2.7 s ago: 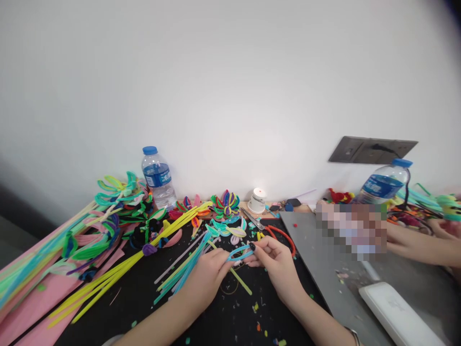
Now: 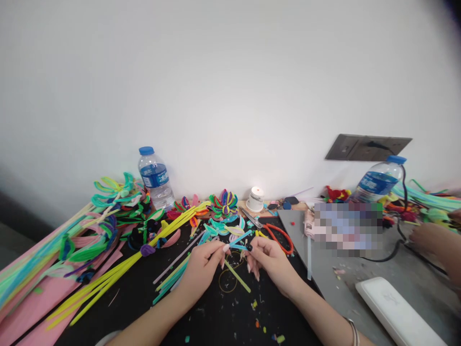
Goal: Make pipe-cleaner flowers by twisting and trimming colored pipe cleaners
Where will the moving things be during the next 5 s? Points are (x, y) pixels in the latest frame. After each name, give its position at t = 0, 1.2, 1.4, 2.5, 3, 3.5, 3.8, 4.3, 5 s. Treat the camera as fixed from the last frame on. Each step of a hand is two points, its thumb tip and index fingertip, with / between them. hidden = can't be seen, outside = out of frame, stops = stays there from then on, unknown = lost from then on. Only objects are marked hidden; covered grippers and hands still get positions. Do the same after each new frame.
light blue pipe-cleaner petal: (236, 245) (242, 268) (242, 262) (241, 266) (240, 267) (240, 257) (243, 264) stops
left hand: (226, 245)/(225, 264) (239, 257)/(234, 272) (239, 260)/(235, 269) (244, 274)/(235, 282) (241, 270)/(236, 286) (237, 258)/(232, 274) (240, 260)/(233, 274) (243, 270)/(234, 282) (238, 264)/(238, 279)
right hand: (248, 245)/(251, 257) (242, 264)/(242, 270) (244, 261)/(245, 267) (241, 267)/(254, 281) (239, 264)/(253, 276) (247, 245)/(249, 259) (242, 264)/(237, 259) (243, 263)/(252, 279) (242, 254)/(251, 271)

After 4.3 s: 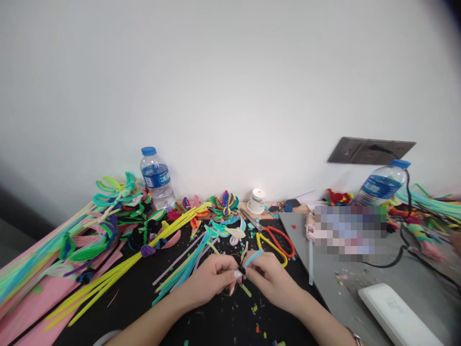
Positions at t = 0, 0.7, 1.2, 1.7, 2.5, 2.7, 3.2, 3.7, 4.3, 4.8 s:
light blue pipe-cleaner petal: (246, 265) (245, 266) (236, 251) (238, 257) (231, 253) (233, 252) (235, 265) (236, 269) (239, 269) (239, 269)
left hand: (243, 273)/(234, 285) (239, 267)/(238, 282) (237, 255)/(241, 256) (241, 261)/(241, 266) (234, 254)/(236, 248) (233, 257)/(238, 244) (236, 257)/(239, 258) (239, 260)/(234, 274) (244, 264)/(236, 276) (245, 268)/(236, 279)
right hand: (244, 266)/(253, 282) (242, 256)/(252, 274) (240, 271)/(243, 259) (238, 269)/(241, 269) (243, 267)/(242, 258) (245, 258)/(244, 254) (247, 252)/(246, 250) (251, 245)/(250, 247) (253, 242)/(262, 258) (254, 242)/(261, 255)

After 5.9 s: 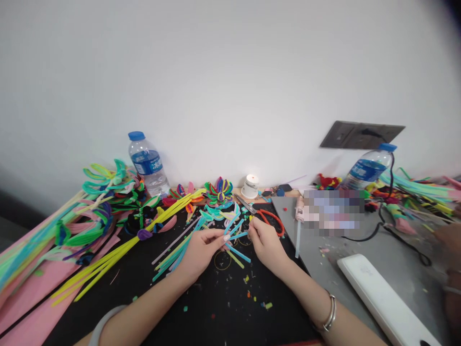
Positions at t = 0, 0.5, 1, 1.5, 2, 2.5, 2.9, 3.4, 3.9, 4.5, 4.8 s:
light blue pipe-cleaner petal: (232, 239) (230, 236) (230, 232) (235, 235) (234, 232) (235, 231) (234, 231) (234, 236) (232, 247) (233, 249) (234, 253)
left hand: (229, 237)/(230, 241) (227, 231)/(224, 219) (225, 231)/(225, 229) (229, 238)/(232, 237) (226, 235)/(229, 233) (228, 239)/(233, 230) (227, 240)/(233, 230) (228, 242)/(235, 236) (235, 250)/(232, 262) (233, 247)/(229, 269) (231, 255)/(226, 267)
right hand: (250, 226)/(254, 237) (247, 226)/(250, 238) (237, 235)/(240, 231) (242, 226)/(247, 231) (242, 227)/(244, 230) (245, 223)/(246, 227) (244, 226)/(245, 228) (243, 225)/(245, 229) (234, 242)/(238, 244) (234, 239)/(238, 242) (237, 247)/(244, 259)

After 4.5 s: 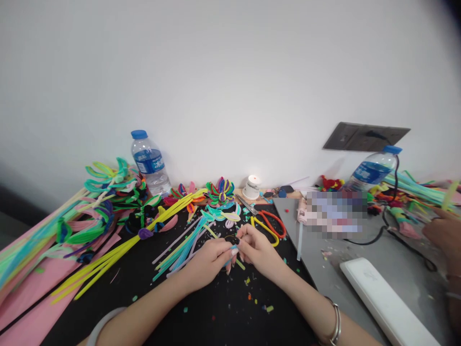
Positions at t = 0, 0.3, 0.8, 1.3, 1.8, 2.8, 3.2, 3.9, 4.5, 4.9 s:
light blue pipe-cleaner petal: (234, 250) (235, 254) (236, 257) (235, 258) (239, 249) (208, 218) (201, 213) (206, 219) (209, 221) (203, 227)
scissors with red and yellow handles: (259, 217) (259, 217) (259, 217) (259, 217) (259, 217) (262, 211) (244, 237) (240, 247) (244, 241) (244, 243)
left hand: (234, 249)/(230, 270) (233, 256)/(228, 268) (235, 258)/(229, 269) (240, 250)/(237, 272) (233, 250)/(230, 269) (206, 219)/(211, 228) (199, 213)/(205, 220) (204, 218)/(208, 230) (211, 217)/(210, 232) (209, 227)/(194, 243)
right hand: (235, 240)/(239, 243) (238, 248)/(245, 261) (241, 252)/(249, 260) (240, 246)/(251, 258) (242, 236)/(247, 256) (264, 226)/(265, 224) (241, 247)/(254, 244) (237, 255)/(249, 256) (241, 250)/(255, 251) (243, 256)/(256, 251)

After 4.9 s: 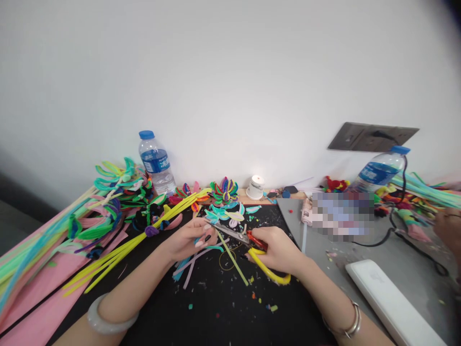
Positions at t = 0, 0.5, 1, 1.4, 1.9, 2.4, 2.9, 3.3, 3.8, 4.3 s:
light blue pipe-cleaner petal: (208, 225) (212, 218) (212, 219) (211, 222) (212, 225) (211, 244) (211, 231) (212, 236) (211, 241) (213, 242)
left hand: (214, 226)/(199, 241) (222, 223)/(219, 213) (209, 217)/(214, 212) (210, 217)/(214, 217) (215, 223)/(215, 227) (207, 249)/(202, 262) (207, 238)/(214, 235) (207, 243)/(216, 238) (211, 240)/(201, 257) (212, 243)/(202, 258)
right hand: (247, 255)/(260, 251) (250, 244)/(261, 247) (242, 250)/(255, 257) (244, 248)/(257, 252) (249, 249)/(265, 245) (247, 259)/(258, 250) (249, 252)/(253, 244) (245, 262)/(250, 242) (242, 263)/(253, 251) (255, 258)/(257, 256)

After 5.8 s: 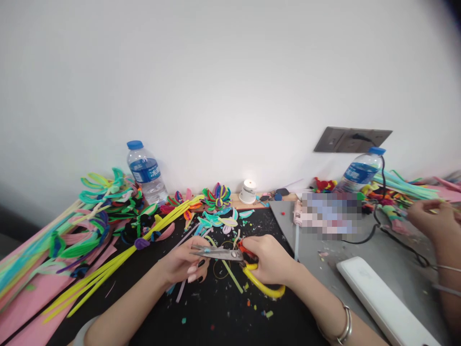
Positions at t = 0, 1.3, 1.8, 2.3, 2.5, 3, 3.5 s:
light blue pipe-cleaner petal: (205, 249) (229, 252) (230, 247) stops
scissors with red and yellow handles: (241, 257) (254, 222) stops
left hand: (203, 254)/(201, 263) (233, 256)/(240, 252) (228, 246)/(220, 266) (228, 246)/(222, 268) (230, 245)/(226, 264) (232, 246)/(232, 252) (229, 243)/(227, 257)
right hand: (248, 261)/(252, 260) (236, 244)/(239, 256) (240, 241)/(244, 251) (240, 241)/(243, 250) (237, 242)/(241, 252) (240, 240)/(245, 251) (240, 240)/(245, 250)

